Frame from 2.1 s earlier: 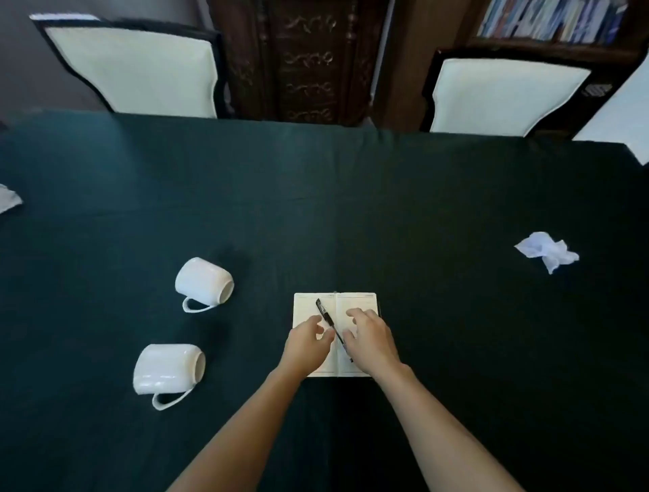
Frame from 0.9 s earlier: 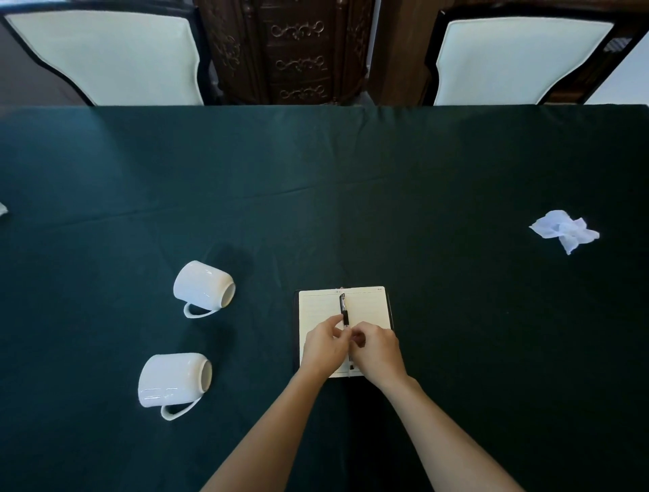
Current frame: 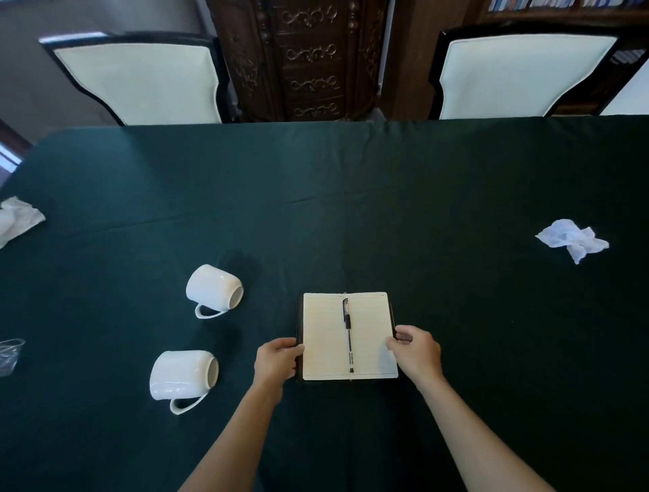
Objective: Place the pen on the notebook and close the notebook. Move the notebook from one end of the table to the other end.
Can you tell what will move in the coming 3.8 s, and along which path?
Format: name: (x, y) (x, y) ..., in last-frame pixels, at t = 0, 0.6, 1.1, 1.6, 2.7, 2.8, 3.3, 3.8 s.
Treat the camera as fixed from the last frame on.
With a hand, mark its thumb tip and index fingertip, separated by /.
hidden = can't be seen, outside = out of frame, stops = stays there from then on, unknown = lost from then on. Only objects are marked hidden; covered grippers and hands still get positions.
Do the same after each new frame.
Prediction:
brown notebook: (348, 336) (372, 335) (372, 335) (376, 347) outside outside hidden hidden
left hand: (300, 349)/(294, 343) (359, 339)/(350, 333) (377, 352)/(370, 338) (360, 371)/(351, 344) outside outside unknown
right hand: (389, 339)/(396, 327) (392, 333)/(402, 328) (382, 345)/(391, 335) (391, 358)/(392, 340) outside outside unknown

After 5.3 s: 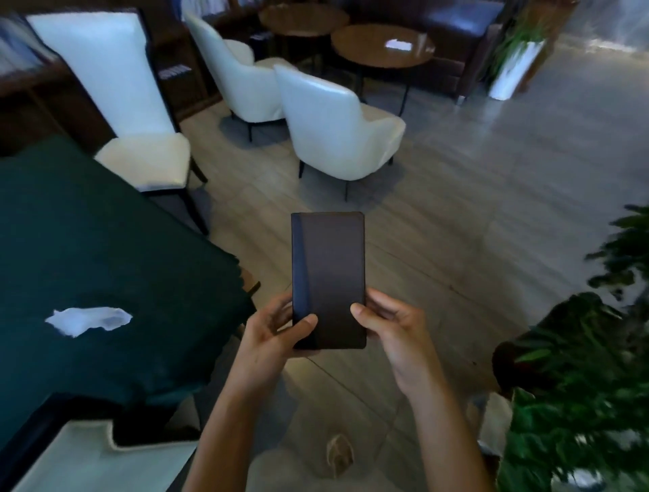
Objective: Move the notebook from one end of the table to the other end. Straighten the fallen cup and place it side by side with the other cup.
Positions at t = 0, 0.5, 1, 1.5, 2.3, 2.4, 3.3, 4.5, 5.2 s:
brown notebook: (329, 281) (230, 246) (146, 244) (141, 255) (141, 257) (140, 256) (133, 255) (133, 255) hidden
left hand: (313, 318)/(312, 288) (232, 285)/(222, 263) (146, 269)/(138, 261) (145, 275)/(138, 275) (145, 272)/(133, 281) (144, 271)/(130, 281) (143, 271)/(125, 262) outside unknown
right hand: (351, 310)/(348, 289) (259, 268)/(256, 244) (175, 254)/(177, 242) (164, 259)/(160, 252) (159, 256)/(167, 251) (157, 254)/(164, 249) (156, 261)/(146, 240) outside unknown

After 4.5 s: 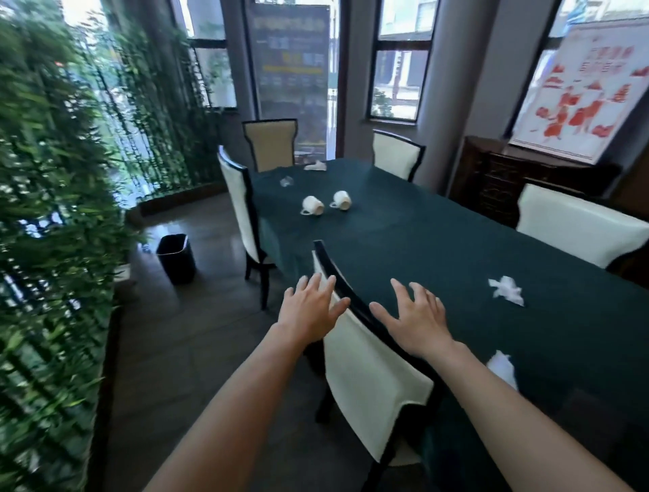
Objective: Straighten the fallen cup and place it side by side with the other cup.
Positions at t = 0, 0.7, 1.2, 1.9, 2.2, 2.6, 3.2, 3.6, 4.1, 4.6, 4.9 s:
white mug: (312, 206) (312, 206) (312, 206) (312, 206) (312, 206) (312, 206) (313, 205) (302, 193) stops
left hand: (346, 299)/(330, 275) (238, 235)/(231, 224) (252, 198)/(247, 193) (257, 184)/(255, 183) (263, 180)/(262, 181) (282, 189)/(282, 193) (301, 190)/(301, 200) (303, 186)/(305, 194) (304, 190)/(303, 198) (327, 181)/(324, 188) (337, 183)/(335, 187)
right hand: (373, 301)/(396, 279) (250, 237)/(271, 223) (262, 204)/(276, 197) (267, 187)/(282, 185) (272, 184)/(286, 183) (292, 195)/(304, 193) (303, 206)/(319, 201) (293, 195)/(307, 191) (295, 198)/(312, 193) (329, 194)/(341, 192) (333, 193)/(354, 190)

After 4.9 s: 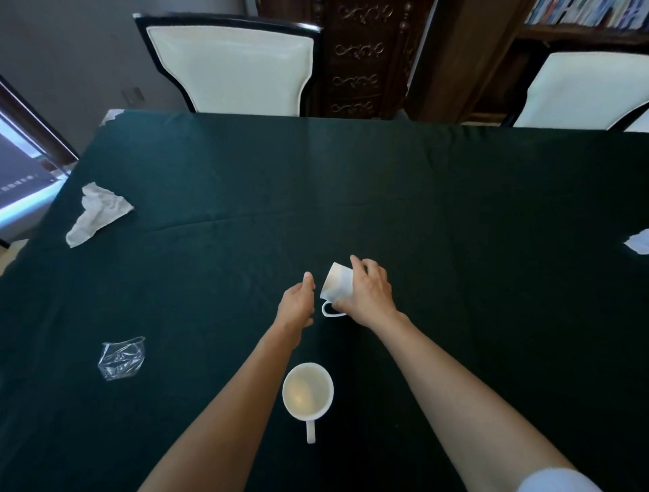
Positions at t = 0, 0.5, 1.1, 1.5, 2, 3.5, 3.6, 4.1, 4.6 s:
white mug: (308, 393) (308, 393) (308, 393) (308, 393) (308, 393) (305, 386) (301, 376) (237, 365) hidden
white mug: (342, 285) (340, 285) (356, 304) (368, 355) (366, 385) (364, 378) (364, 371) (359, 367) hidden
left hand: (307, 272)/(319, 288) (310, 271)/(329, 288) (319, 296)/(340, 309) (345, 356)/(364, 358) (361, 397)/(370, 389) (305, 404)/(323, 424) (305, 400)/(324, 420) (224, 435)/(259, 478) unknown
right hand: (331, 304)/(356, 256) (332, 304)/(340, 268) (349, 331)/(363, 282) (369, 393)/(374, 332) (375, 420)/(368, 364) (364, 409)/(355, 428) (365, 402)/(355, 426) (349, 453)/(321, 479) unknown

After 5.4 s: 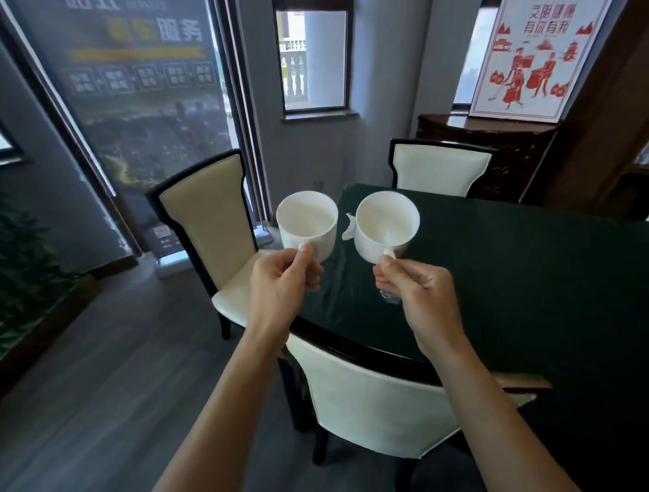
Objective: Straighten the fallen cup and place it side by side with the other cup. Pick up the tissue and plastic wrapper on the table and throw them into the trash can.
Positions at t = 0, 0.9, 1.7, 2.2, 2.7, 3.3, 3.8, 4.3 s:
white mug: (307, 224) (302, 228) (307, 278) (308, 285) (306, 282) stops
white mug: (385, 225) (344, 228) (336, 279) (339, 289) stops
clear plastic wrapper: (389, 295) (389, 295) (389, 295) (389, 295) (389, 295) (387, 291) (354, 236) (333, 230)
left hand: (304, 246)/(320, 274) (297, 231)/(304, 246) (301, 276)/(304, 289) (303, 288)/(306, 299) (297, 282)/(296, 289) (348, 250)/(351, 249) (356, 237)/(357, 239) (334, 230)/(336, 233)
right hand: (385, 257)/(374, 266) (341, 236)/(335, 241) (331, 284)/(324, 288) (328, 298)/(321, 301) (330, 301)/(331, 299) (387, 287)/(400, 283) (361, 237)/(358, 233) (353, 234)/(353, 232)

